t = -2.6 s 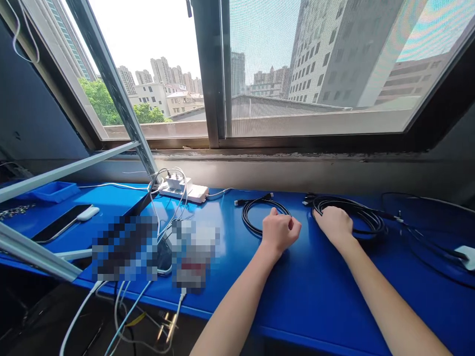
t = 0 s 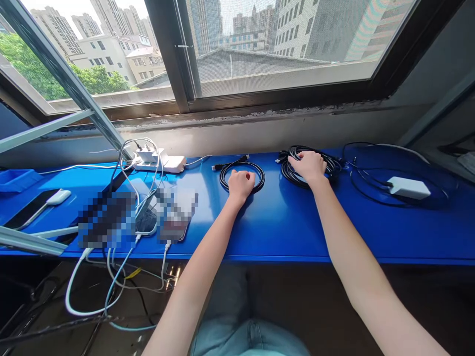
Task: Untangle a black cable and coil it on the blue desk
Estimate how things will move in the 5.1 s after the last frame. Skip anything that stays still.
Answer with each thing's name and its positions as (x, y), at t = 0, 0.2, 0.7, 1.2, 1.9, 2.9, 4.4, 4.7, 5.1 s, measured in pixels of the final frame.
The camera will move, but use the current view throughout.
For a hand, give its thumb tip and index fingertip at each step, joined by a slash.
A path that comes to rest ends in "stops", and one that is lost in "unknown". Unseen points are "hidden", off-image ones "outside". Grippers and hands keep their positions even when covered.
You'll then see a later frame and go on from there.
black HDMI cable: (310, 158) (310, 157) (314, 155) (313, 163) (313, 164) (310, 164) (356, 130) (354, 116) (352, 114)

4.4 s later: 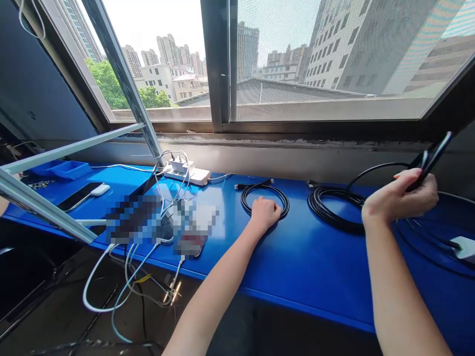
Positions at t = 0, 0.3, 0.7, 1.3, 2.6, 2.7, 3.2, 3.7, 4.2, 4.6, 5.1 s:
black HDMI cable: (412, 174) (415, 163) (417, 164) (334, 174) (316, 183) (318, 183) (317, 184) (307, 191) (302, 177) (323, 188) (327, 173)
left hand: (274, 206)/(274, 215) (274, 206)/(275, 214) (276, 199)/(276, 201) (273, 188)/(276, 183) (312, 207)/(313, 209) (311, 205)/(313, 207) (286, 209)/(280, 208) (274, 216)/(279, 214) (279, 192)/(279, 179) (262, 175)/(267, 174) (303, 95)/(293, 133)
right hand: (430, 168)/(379, 168) (462, 173)/(411, 187) (425, 152)/(387, 178) (300, 170)/(294, 182) (303, 176)/(304, 182) (302, 175)/(305, 179) (312, 170)/(314, 178) (294, 176)/(289, 188) (285, 161)/(284, 182) (329, 137)/(331, 177) (342, 109)/(325, 117)

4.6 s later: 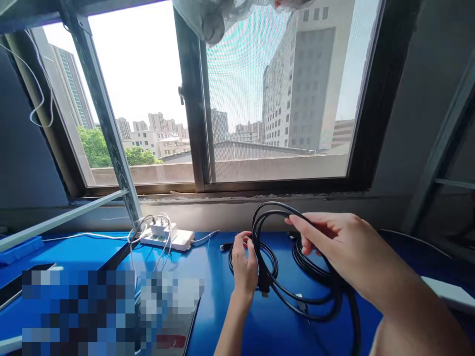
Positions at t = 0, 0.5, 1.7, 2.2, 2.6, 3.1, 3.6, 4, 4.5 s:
black HDMI cable: (298, 262) (297, 247) (265, 214) (264, 221) (259, 221) (252, 217) (249, 206) (251, 213) (253, 211)
left hand: (248, 238)/(252, 235) (264, 192)/(265, 208) (247, 181)/(233, 201) (246, 189)/(241, 200) (238, 190)/(236, 210) (232, 182)/(234, 191) (213, 176)/(216, 182) (233, 183)/(230, 180) (236, 177)/(247, 182)
right hand: (289, 218)/(302, 248) (291, 197)/(283, 199) (281, 183)/(278, 182) (275, 192)/(271, 190) (270, 187)/(269, 188) (273, 183)/(271, 184) (310, 164)/(306, 173) (287, 182)/(278, 198) (266, 189)/(265, 185)

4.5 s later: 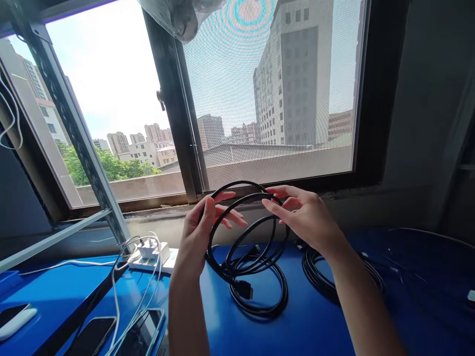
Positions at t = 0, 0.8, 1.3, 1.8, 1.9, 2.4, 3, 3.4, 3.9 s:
black HDMI cable: (246, 231) (239, 223) (237, 235) (212, 208) (217, 207) (272, 252) (266, 260) (238, 243) (236, 248)
left hand: (217, 192)/(235, 195) (180, 197)/(183, 208) (198, 194)/(197, 206) (131, 216)/(137, 228) (135, 210)/(140, 227) (203, 225)/(200, 244) (232, 222)/(226, 243) (197, 190)/(207, 202) (200, 188)/(210, 203)
right hand: (261, 200)/(260, 194) (298, 183)/(292, 182) (256, 226)/(243, 231) (315, 182)/(312, 180) (329, 174)/(329, 174) (346, 157)/(349, 158) (321, 169)/(311, 165) (266, 204)/(251, 193) (232, 264)/(228, 217)

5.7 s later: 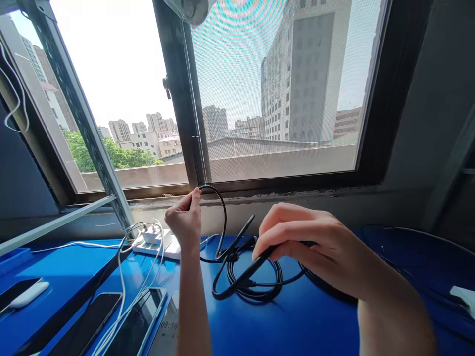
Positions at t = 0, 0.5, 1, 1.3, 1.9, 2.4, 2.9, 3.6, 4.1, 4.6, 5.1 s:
black HDMI cable: (237, 247) (245, 220) (243, 234) (237, 222) (237, 223) (232, 228) (261, 243) (297, 242) (290, 199) (272, 216) (308, 201)
left hand: (202, 186)/(206, 191) (172, 209)/(165, 200) (162, 186)/(166, 188) (148, 188)/(148, 197) (147, 182)/(161, 221) (148, 181)/(174, 233) (236, 188)/(243, 216) (289, 257)/(277, 233) (256, 185)/(258, 204) (236, 177)/(240, 195) (272, 206)/(277, 231)
right hand: (267, 243)/(254, 266) (393, 176)/(376, 192) (399, 207)/(364, 206) (324, 222)/(340, 222) (272, 236)/(283, 213) (271, 220)/(266, 215) (275, 206)/(260, 185) (315, 176)/(311, 175) (313, 177)/(335, 168) (278, 192)/(274, 166) (329, 171)/(333, 150)

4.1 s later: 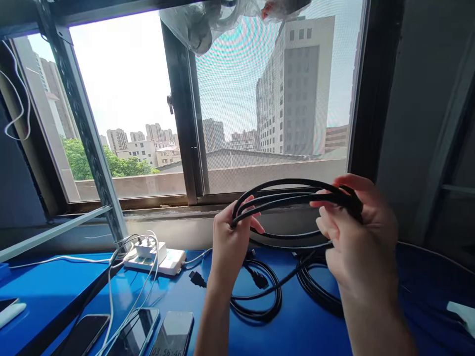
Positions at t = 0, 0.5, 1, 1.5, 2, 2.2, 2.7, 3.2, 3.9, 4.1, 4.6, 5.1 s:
black HDMI cable: (289, 213) (272, 229) (306, 215) (298, 215) (294, 221) (298, 215) (270, 197) (260, 206) (257, 214) (248, 212) (240, 205) (249, 224)
left hand: (257, 199)/(258, 217) (238, 190)/(240, 207) (272, 219)/(277, 244) (277, 227)/(286, 261) (282, 230)/(293, 273) (280, 224)/(287, 245) (249, 192)/(246, 199) (242, 196)/(239, 211) (230, 186)/(217, 231) (221, 189)/(211, 234) (197, 182)/(202, 230) (210, 190)/(210, 227)
right hand: (310, 193)/(329, 185) (278, 206)/(274, 182) (324, 188)/(326, 170) (304, 198)/(317, 177) unknown

